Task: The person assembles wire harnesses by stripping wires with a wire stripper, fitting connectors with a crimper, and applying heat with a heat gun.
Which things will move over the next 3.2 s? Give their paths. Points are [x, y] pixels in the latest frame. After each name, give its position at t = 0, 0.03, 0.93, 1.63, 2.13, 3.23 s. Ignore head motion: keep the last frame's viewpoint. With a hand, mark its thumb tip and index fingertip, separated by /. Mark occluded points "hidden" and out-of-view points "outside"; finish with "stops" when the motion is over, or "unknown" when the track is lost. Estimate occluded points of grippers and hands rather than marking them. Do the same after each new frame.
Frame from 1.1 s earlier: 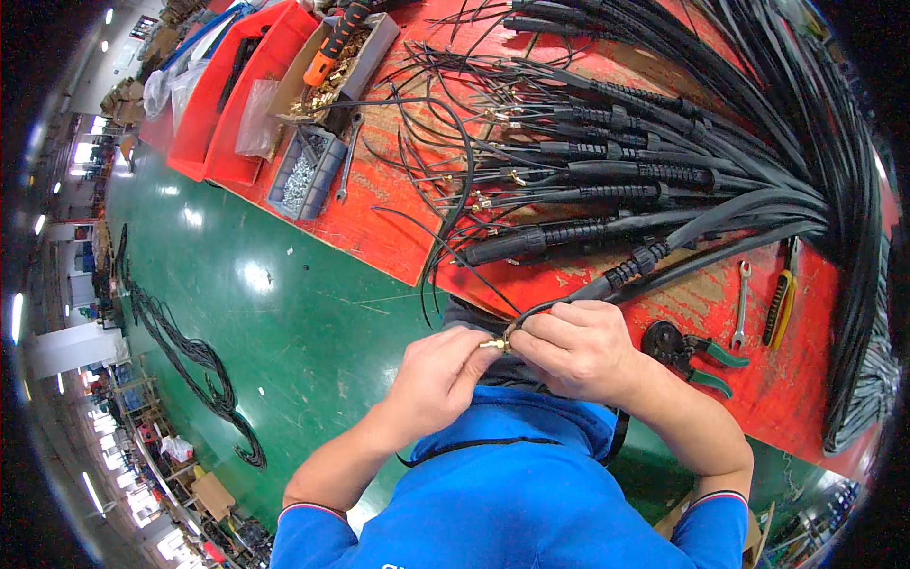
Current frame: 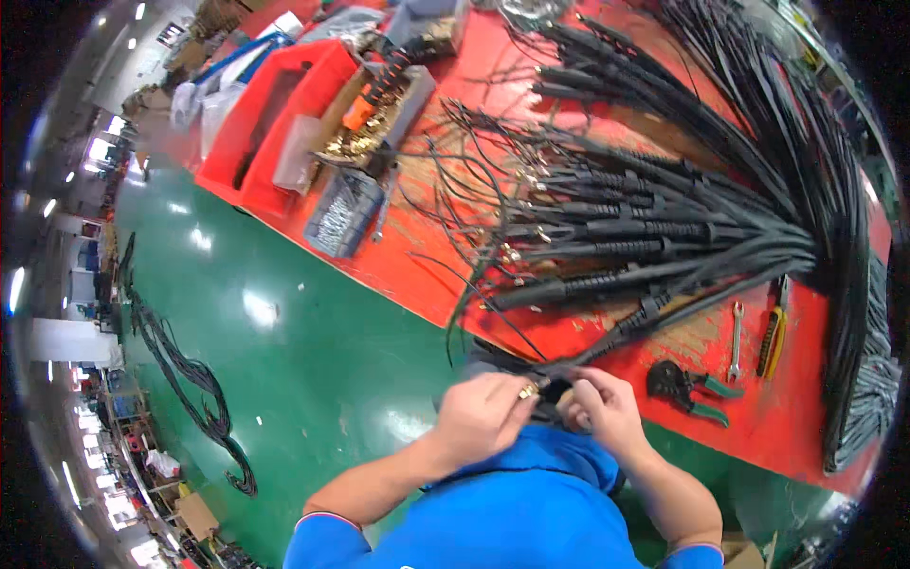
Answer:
small silver wrench: [384, 208] [384, 208] [399, 215] [396, 223] [401, 257] [418, 207]
left hand: [534, 398]/[528, 383] [538, 402]/[532, 387] [399, 231]/[399, 228] [384, 253]/[399, 229] [417, 242]/[423, 227] [414, 224]/[414, 215]
right hand: [577, 387]/[568, 380] [577, 383]/[567, 376] [582, 398]/[565, 385] [570, 416]/[567, 389] [576, 407]/[558, 389] [578, 397]/[560, 389]

